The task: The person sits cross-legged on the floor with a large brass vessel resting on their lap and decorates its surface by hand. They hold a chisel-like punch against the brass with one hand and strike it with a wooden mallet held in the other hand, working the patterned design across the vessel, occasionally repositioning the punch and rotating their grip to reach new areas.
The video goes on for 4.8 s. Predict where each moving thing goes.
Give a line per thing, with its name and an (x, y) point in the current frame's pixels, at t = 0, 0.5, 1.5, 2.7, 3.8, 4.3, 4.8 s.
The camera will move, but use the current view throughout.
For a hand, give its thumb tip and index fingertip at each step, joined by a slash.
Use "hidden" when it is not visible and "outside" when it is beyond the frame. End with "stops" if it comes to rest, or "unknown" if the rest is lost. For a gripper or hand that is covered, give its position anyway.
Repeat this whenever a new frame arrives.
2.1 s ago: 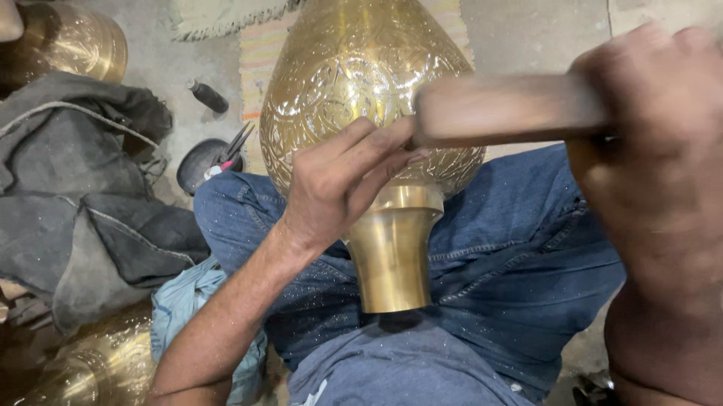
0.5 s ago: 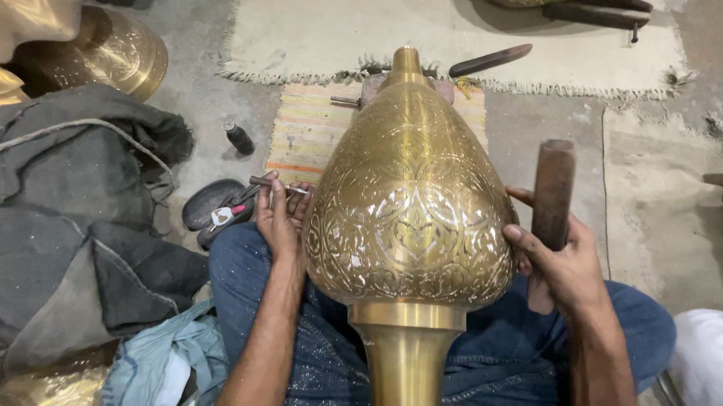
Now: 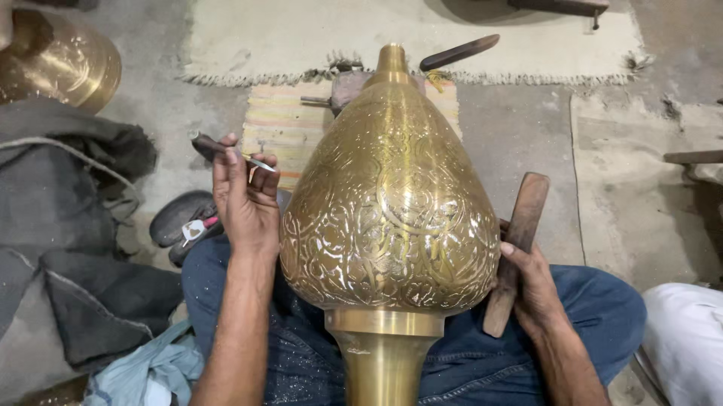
wooden mallet stick: (516, 250) (541, 186) (556, 188) (524, 167) (521, 226) (542, 239) (550, 371)
metal chisel punch: (243, 157) (257, 178) (247, 173) (257, 165) (387, 298) (381, 287) (385, 301)
left hand: (224, 151)/(228, 134) (248, 159)/(247, 150) (240, 153)/(244, 149) (251, 132)/(255, 122) (394, 296)/(393, 279) (387, 289)/(386, 275) (387, 290)/(387, 280)
right hand: (502, 246)/(495, 225) (505, 188)/(527, 172) (517, 180)/(541, 173) (489, 165)/(515, 148) (517, 235)/(523, 201) (537, 220)/(531, 207) (531, 285)/(551, 268)

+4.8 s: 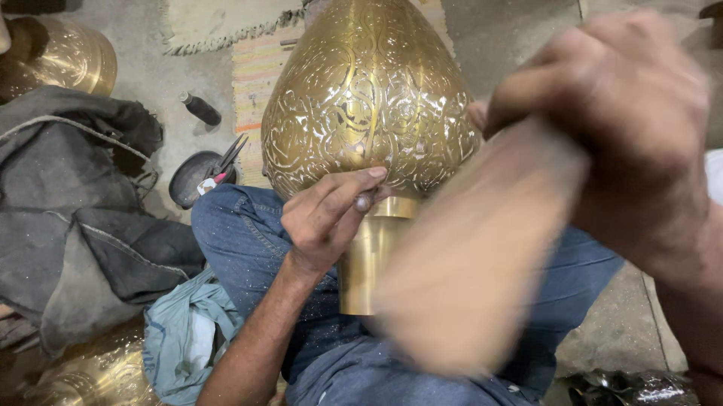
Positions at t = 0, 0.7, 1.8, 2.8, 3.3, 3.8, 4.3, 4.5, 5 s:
wooden mallet stick: (514, 203) (489, 145) (520, 139) (575, 161) (531, 147) (532, 148) (522, 147) (515, 146) (502, 131)
metal chisel punch: (368, 197) hidden hidden (372, 190) (374, 193) (382, 187) (357, 172) hidden hidden
left hand: (371, 188)/(365, 174) (362, 194)/(364, 171) (368, 195)/(368, 172) (367, 192)/(371, 167) (365, 193)/(370, 169) (369, 193)/(376, 168) (368, 177)/(373, 156) (370, 195)/(370, 173) (375, 195)/(370, 171)
right hand: (485, 122)/(499, 95) (510, 117)/(514, 97) (497, 103)/(518, 88) (503, 112)/(520, 87) (512, 112)/(530, 84) (513, 126)/(530, 91) (548, 113)/(536, 95) (524, 99)/(533, 80) (502, 116)/(512, 93)

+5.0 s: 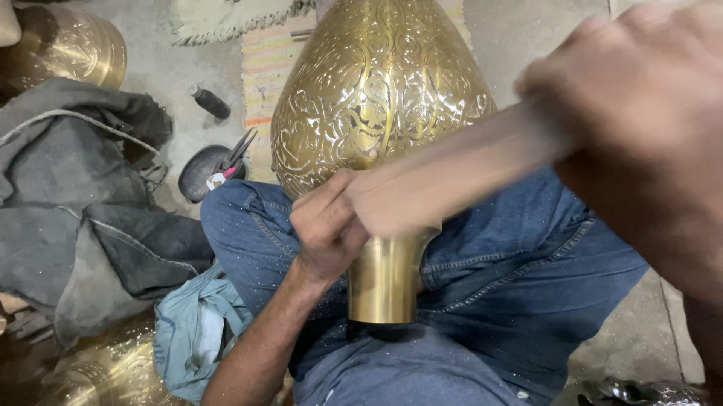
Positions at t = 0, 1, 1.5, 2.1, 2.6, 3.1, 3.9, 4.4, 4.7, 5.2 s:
wooden mallet stick: (525, 138) (544, 145) (557, 153) (558, 131) (560, 119) (559, 139) (548, 132) (527, 133) (525, 133) (514, 98)
metal chisel punch: hidden hidden hidden (387, 188) (390, 186) hidden hidden hidden hidden (402, 128)
left hand: (386, 198)/(383, 174) (385, 196)/(391, 170) (382, 196)/(379, 170) (381, 193)/(378, 173) (386, 191)/(381, 171) (390, 190)/(387, 165) (386, 191)/(383, 170) (378, 189)/(381, 168) (369, 173)/(368, 149) (409, 160)/(405, 115)
right hand: (526, 122)/(539, 99) (552, 120)/(558, 101) (554, 108)/(576, 96) (536, 102)/(546, 79) (543, 126)/(545, 90) (530, 109)/(558, 81) (530, 122)/(549, 89) (535, 114)/(549, 84) (554, 114)/(553, 92) (511, 115)/(503, 58)

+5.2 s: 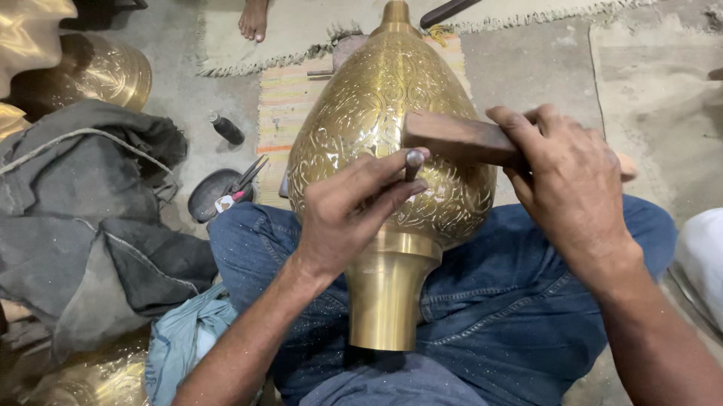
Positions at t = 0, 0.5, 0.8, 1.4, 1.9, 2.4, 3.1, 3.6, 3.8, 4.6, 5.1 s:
wooden mallet stick: (511, 147) (555, 114) (604, 112) (578, 121) (557, 125) (560, 131) (654, 72) (553, 118) (548, 124) (551, 134) (565, 122)
right hand: (508, 161)/(502, 112) (549, 136)/(553, 88) (546, 131)/(558, 107) (558, 123)/(600, 89) (558, 123)/(578, 103) (559, 130)/(576, 103) (567, 97)/(586, 98) (552, 121)/(561, 84) (552, 127)/(572, 97) (549, 134)/(562, 113) (548, 119)/(567, 91)

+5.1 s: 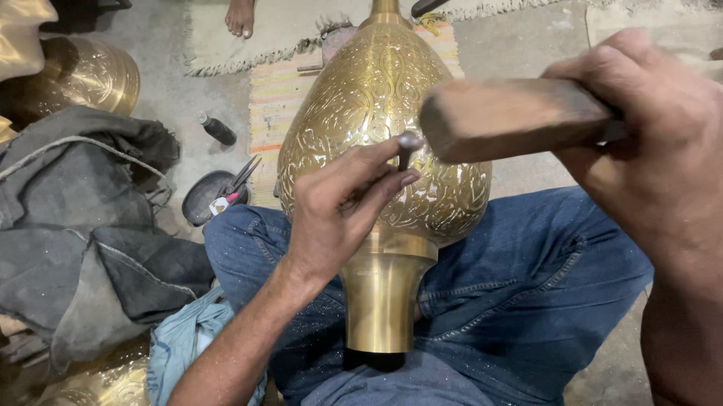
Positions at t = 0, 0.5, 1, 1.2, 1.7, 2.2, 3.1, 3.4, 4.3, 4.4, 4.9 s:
wooden mallet stick: (559, 114) (629, 49) (622, 59) (563, 95) (568, 102) (578, 109) (512, 140) (540, 104) (539, 92) (546, 76) (539, 109)
metal chisel punch: (404, 155) (407, 159) (412, 159) (412, 158) (418, 157) (420, 158) (413, 152) (403, 155) (407, 161) (409, 152) (409, 162)
left hand: (406, 181)/(404, 145) (407, 185)/(405, 146) (406, 185)/(412, 146) (406, 185)/(412, 148) (407, 186)/(418, 142) (410, 190)/(422, 151) (413, 183)/(411, 148) (409, 182)/(404, 148) (410, 184)/(404, 148) (413, 183)/(406, 149) (413, 183)/(414, 150)
right hand: (542, 111)/(560, 82) (551, 98)/(573, 81) (531, 93)/(566, 75) (534, 120)/(560, 90) (545, 127)/(564, 110) (535, 134)/(558, 115) (514, 153)/(526, 129) (539, 106)/(554, 91) (528, 91)/(548, 63) (526, 81)/(545, 75) (524, 112)/(543, 78)

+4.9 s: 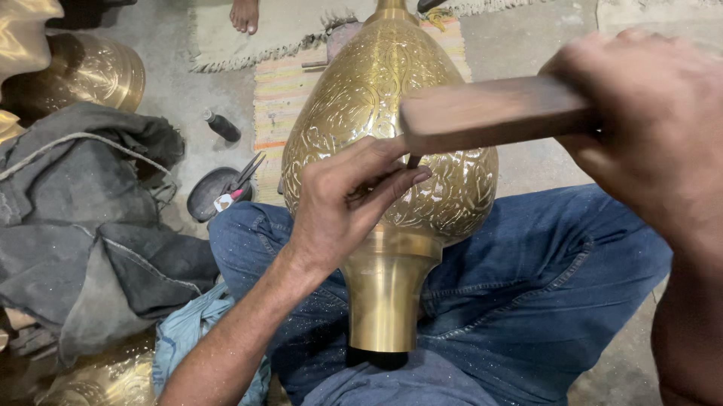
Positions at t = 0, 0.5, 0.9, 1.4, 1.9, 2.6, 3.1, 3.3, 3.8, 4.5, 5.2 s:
wooden mallet stick: (548, 108) (553, 116) (612, 77) (600, 84) (563, 97) (658, 16) (551, 88) (545, 99) (549, 111) (599, 89) (611, 75)
metal chisel punch: (413, 161) (418, 159) (427, 152) (429, 152) (418, 142) (411, 148) (415, 152) (416, 152) (420, 151) (428, 146) (432, 148)
right hand: (532, 110)/(552, 76) (550, 108)/(570, 96) (534, 121)/(572, 91) (544, 127)/(561, 105) (537, 132)/(566, 95) (568, 40)/(582, 40) (540, 89)/(561, 57) (548, 102)/(566, 77) (549, 125)/(563, 94) (551, 131)/(574, 100) (542, 131)/(577, 97)

